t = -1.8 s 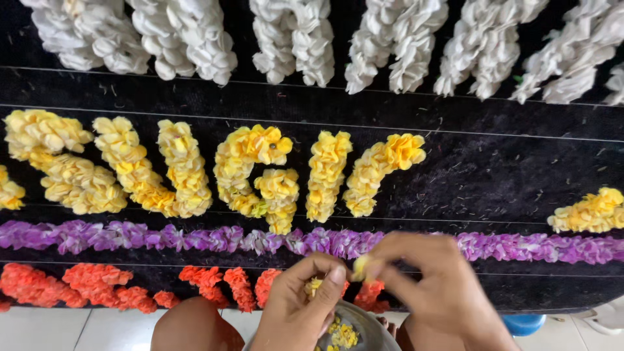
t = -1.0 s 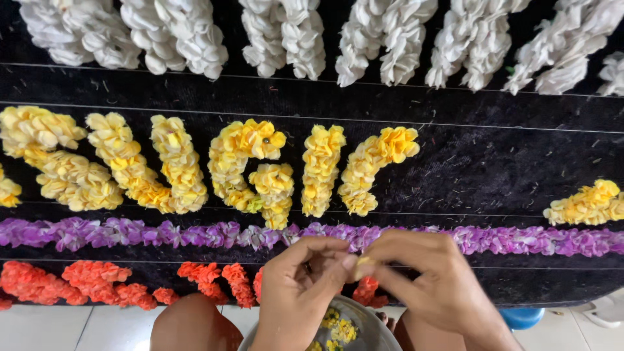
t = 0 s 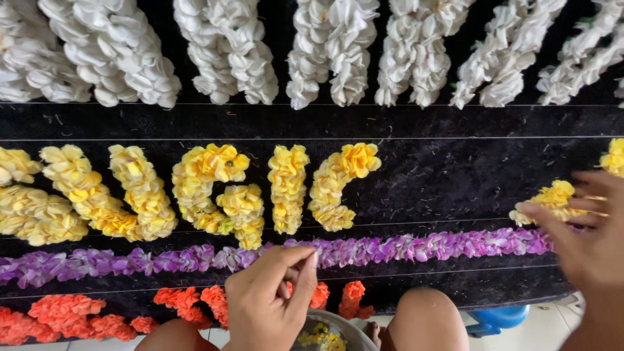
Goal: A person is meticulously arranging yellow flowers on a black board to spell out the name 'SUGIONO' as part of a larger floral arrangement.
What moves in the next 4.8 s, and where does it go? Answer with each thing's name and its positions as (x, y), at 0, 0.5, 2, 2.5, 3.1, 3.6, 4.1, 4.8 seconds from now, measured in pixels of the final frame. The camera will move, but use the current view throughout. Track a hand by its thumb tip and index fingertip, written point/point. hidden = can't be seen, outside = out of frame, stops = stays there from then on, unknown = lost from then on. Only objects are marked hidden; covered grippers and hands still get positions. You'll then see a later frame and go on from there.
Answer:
yellow flower cluster: (558, 195) (359, 279) (317, 264) (335, 270) (357, 228) (361, 216) stops
yellow flower cluster: hidden hidden hidden hidden hidden hidden outside (355, 290)
left hand: (313, 262)/(316, 258) (367, 294)/(364, 267) (323, 274)/(325, 264) (335, 282)/(332, 273) (346, 255)/(345, 224) (345, 261)/(363, 226) (371, 278)/(381, 252) (371, 302)/(365, 290)
right hand: (526, 210)/(578, 179) (360, 308)/(361, 276) (379, 283)/(375, 286) (351, 221)/(366, 235) (362, 235)/(359, 234) (513, 196)/(524, 199) (623, 181)/outside (370, 294)/(367, 297)

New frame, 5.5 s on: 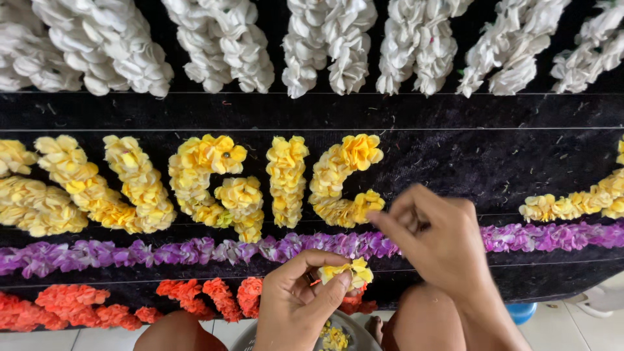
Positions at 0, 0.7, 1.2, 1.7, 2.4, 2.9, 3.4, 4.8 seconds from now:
yellow flower cluster: (347, 274) (350, 274) (356, 266) (372, 248) (374, 188) (374, 188) (374, 188) hidden
yellow flower cluster: hidden hidden hidden hidden hidden outside (575, 235) (348, 266)
left hand: (350, 279)/(352, 271) (354, 279)/(357, 260) (359, 275)/(360, 252) (362, 254)/(369, 246) (340, 224)/(334, 208) (320, 216)/(314, 200) (407, 295)/(396, 255) (355, 276)/(352, 257)
right hand: (370, 226)/(393, 231) (367, 198)/(389, 211) (389, 213)/(380, 208) (372, 255)/(369, 257) (429, 210)/(440, 212) (608, 184)/outside (494, 241)/(529, 226) (362, 263)/(364, 259)

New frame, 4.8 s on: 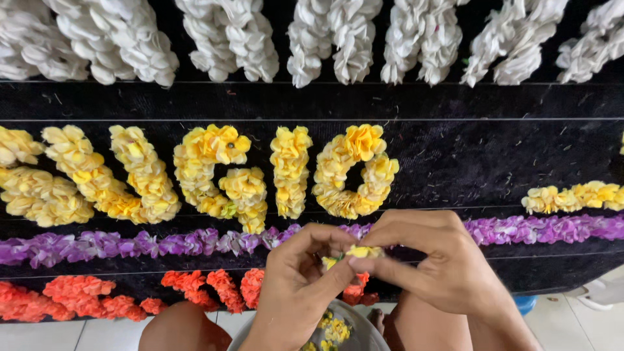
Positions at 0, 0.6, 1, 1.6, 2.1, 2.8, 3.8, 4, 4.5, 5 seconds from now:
yellow flower cluster: (353, 255) (354, 256) (380, 233) (380, 172) (380, 172) hidden hidden hidden hidden hidden
strip of yellow flowers: (597, 195) (597, 195) (597, 195) (597, 195) (590, 198) (345, 270) (333, 259) (333, 260) (312, 245) (361, 259)
single yellow flower: hidden hidden hidden hidden hidden hidden hidden hidden (414, 233) (404, 208)
left hand: (360, 265)/(358, 247) (353, 261)/(363, 244) (356, 255)/(351, 242) (325, 237)/(316, 200) (337, 234)/(318, 192) (370, 265)/(363, 236) (359, 264)/(351, 255) (353, 266)/(357, 259) (332, 242)/(337, 235) (370, 265)/(376, 258)
right hand: (368, 251)/(369, 248) (374, 152)/(380, 151) (380, 226)/(381, 227) (391, 192)/(422, 187) (555, 208)/(572, 190) (372, 283)/(365, 267) (392, 170)/(403, 180) (408, 178)/(403, 171) (415, 242)/(409, 237) (408, 217)/(405, 212)

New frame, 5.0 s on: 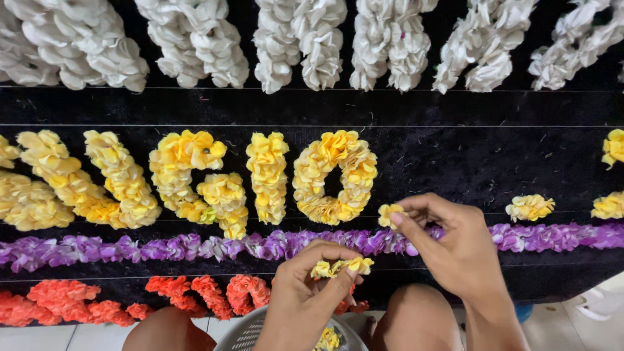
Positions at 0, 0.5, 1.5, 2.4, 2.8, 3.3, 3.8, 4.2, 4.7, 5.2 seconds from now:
gray plastic basket: (293, 331) (293, 331) (293, 331) (293, 331) (293, 331) (293, 331) outside outside (396, 309) (402, 325)
strip of yellow flowers: (341, 267) (347, 276) (354, 262) (405, 199) (399, 195) stops
left hand: (354, 273)/(361, 265) (365, 273)/(365, 275) (357, 266)/(363, 252) (393, 212)/(385, 201) (386, 210)/(385, 202) (264, 289)/(270, 284) outside/(261, 329) outside unknown
right hand: (394, 225)/(391, 220) (410, 277)/(407, 283) (414, 221)/(411, 216) (421, 211)/(417, 207) (399, 198)/(422, 207) (381, 294)/(379, 278) outside/(349, 323) outside/(367, 348) (432, 320)/(412, 296) (550, 216)/(540, 213)

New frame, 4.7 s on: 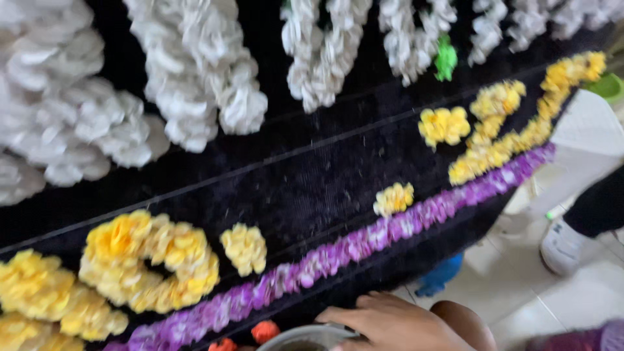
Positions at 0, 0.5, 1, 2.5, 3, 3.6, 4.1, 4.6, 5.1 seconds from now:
gray plastic basket: (312, 340) outside stops
small yellow flower cluster: (394, 199) (389, 212) (301, 340) (247, 316) (259, 292) (219, 229) (222, 236) (222, 236) hidden
bright yellow flower cluster: (444, 126) (444, 126) (444, 126) (444, 126) (444, 126) (444, 126) (444, 133) (266, 297) (195, 232)
right hand: (338, 349)/(321, 323) (403, 214)/(394, 212) outside (229, 249)/(242, 242) (258, 301)/(258, 298) (224, 244)/(260, 244) (444, 129)/(453, 137) (266, 297)/(263, 293) (212, 237)/(244, 241)

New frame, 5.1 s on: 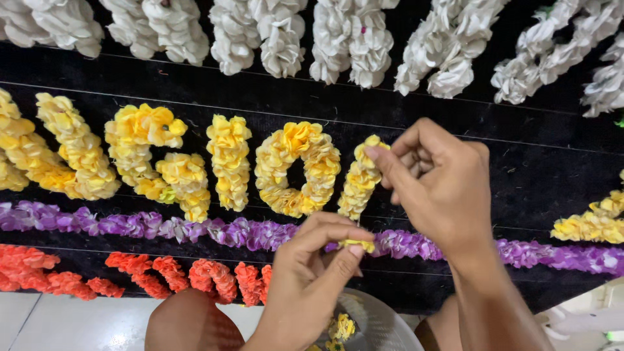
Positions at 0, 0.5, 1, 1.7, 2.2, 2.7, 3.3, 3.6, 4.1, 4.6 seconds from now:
bunch of pale yellow flowers: hidden hidden hidden outside (548, 226) (328, 243) (330, 248) (341, 256) (344, 267) (357, 274)
single yellow flower: hidden hidden hidden hidden hidden (397, 244) (378, 139) (382, 143) stops
single yellow flower: hidden hidden hidden hidden hidden hidden hidden hidden (406, 242) (392, 213)
left hand: (363, 250)/(371, 242) (344, 239)/(350, 230) (340, 239)/(347, 224) (395, 174)/(393, 179) (446, 301)/(433, 243) (354, 248)/(358, 236) (357, 252)/(362, 244) (360, 262)/(358, 253) (360, 269)/(366, 261) (373, 272)/(377, 266)
right hand: (369, 162)/(390, 176) (387, 177)/(390, 170) (381, 151)/(393, 160) outside (534, 238)/(544, 245) (401, 252)/(401, 241) (377, 155)/(387, 159) (429, 167)/(414, 152) (406, 247)/(402, 243) (391, 218)/(395, 226)

